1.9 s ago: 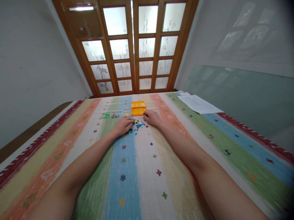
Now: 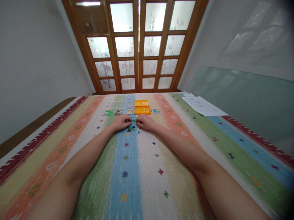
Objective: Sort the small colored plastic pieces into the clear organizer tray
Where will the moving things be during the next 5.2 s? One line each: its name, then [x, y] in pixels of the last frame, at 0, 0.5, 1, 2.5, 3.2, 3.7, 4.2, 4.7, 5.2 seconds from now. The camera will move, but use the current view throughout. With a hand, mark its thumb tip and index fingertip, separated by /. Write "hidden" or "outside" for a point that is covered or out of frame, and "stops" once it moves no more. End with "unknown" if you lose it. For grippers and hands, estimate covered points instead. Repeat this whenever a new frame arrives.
small green plastic piece: hidden hidden hidden [126, 121] [126, 123] [123, 117] [106, 109] hidden hidden
left hand: [131, 123]/[132, 123] [134, 127]/[135, 127] [134, 126]/[135, 127] [125, 124]/[126, 125] [125, 127]/[126, 127] [123, 121]/[124, 121] [107, 110]/[106, 110] [127, 118]/[127, 117] [132, 122]/[131, 121]

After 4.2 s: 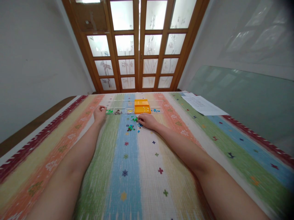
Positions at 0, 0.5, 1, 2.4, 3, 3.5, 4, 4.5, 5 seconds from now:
small blue plastic piece: hidden hidden hidden hidden hidden hidden [139, 121] [142, 114] [157, 108]
left hand: [106, 109]/[106, 109] [127, 117]/[127, 116] [132, 121]/[131, 120] [123, 114]/[123, 114] [112, 110]/[111, 110] [125, 117]/[126, 117] [127, 119]/[127, 119] [129, 125]/[131, 125] [132, 123]/[133, 122]
right hand: [138, 120]/[139, 122] [138, 120]/[139, 122] [138, 121]/[139, 122] [138, 121]/[139, 122] [140, 123]/[138, 123] [138, 123]/[138, 124] [140, 124]/[139, 124] [143, 115]/[142, 116] [158, 107]/[157, 108]

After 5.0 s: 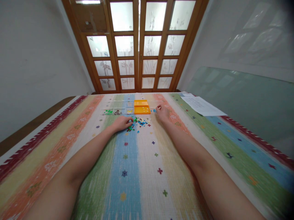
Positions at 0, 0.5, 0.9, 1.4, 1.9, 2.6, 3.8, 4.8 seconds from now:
left hand: [132, 123]/[133, 122] [131, 122]/[133, 121] [131, 123]/[132, 121] [130, 122]/[131, 122] [116, 112]/[117, 111] [112, 111]/[113, 110] [130, 123]/[132, 122] [118, 112]/[117, 112]
right hand: [157, 108]/[157, 109] [153, 109]/[152, 110] [147, 113]/[145, 113] [137, 122]/[137, 123] [135, 126]/[134, 126] [135, 127]/[132, 126] [156, 109]/[157, 108] [151, 111]/[151, 111]

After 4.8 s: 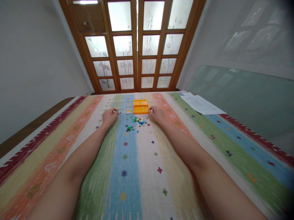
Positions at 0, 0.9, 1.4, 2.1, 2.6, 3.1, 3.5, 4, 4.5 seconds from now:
small green plastic piece: hidden [128, 125] [128, 127] [109, 111] hidden hidden hidden hidden hidden
small blue plastic piece: hidden hidden hidden hidden hidden hidden hidden [139, 119] [144, 113]
left hand: [117, 112]/[117, 112] [127, 125]/[128, 124] [128, 129]/[129, 128] [110, 112]/[109, 111] [114, 113]/[115, 113] [116, 113]/[117, 113] [117, 114]/[118, 114] [122, 116]/[123, 116] [132, 123]/[135, 120]
right hand: [150, 110]/[150, 111] [147, 112]/[147, 113] [147, 112]/[147, 113] [146, 113]/[146, 114] [145, 119]/[144, 119] [142, 121]/[141, 121] [140, 123]/[139, 123] [141, 120]/[140, 120] [145, 114]/[145, 114]

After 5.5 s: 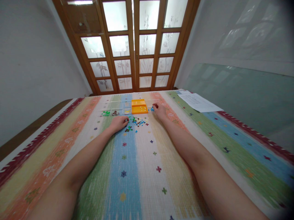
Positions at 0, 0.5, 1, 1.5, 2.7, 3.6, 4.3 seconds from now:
left hand: [128, 122]/[129, 122] [123, 118]/[124, 118] [106, 112]/[107, 111] [109, 112]/[110, 109] [131, 123]/[136, 121] [130, 122]/[134, 120] [129, 121]/[131, 121]
right hand: [155, 106]/[153, 106] [150, 109]/[147, 109] [145, 112]/[143, 113] [140, 119]/[139, 119] [145, 111]/[143, 110] stops

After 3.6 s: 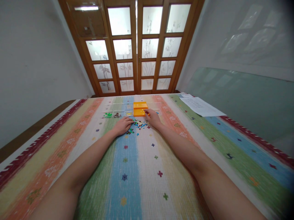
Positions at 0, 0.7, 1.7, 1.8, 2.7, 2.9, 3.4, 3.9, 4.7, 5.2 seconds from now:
small green plastic piece: hidden [130, 123] [116, 115] [109, 114] hidden hidden hidden hidden hidden hidden
left hand: [131, 125]/[136, 123] [130, 123]/[133, 124] [118, 114]/[119, 114] [112, 113]/[114, 113] [129, 124]/[132, 121] [129, 123]/[132, 120] [131, 125]/[134, 121] [132, 124]/[135, 123] [130, 124]/[132, 125] [127, 131]/[129, 131]
right hand: [146, 114]/[144, 111] [146, 115]/[143, 112] [145, 115]/[142, 114] [145, 116]/[142, 114] [144, 116]/[142, 116] [144, 117]/[142, 118] [140, 123]/[139, 123] [140, 122]/[140, 123] [146, 113]/[144, 112] [148, 112]/[146, 111]

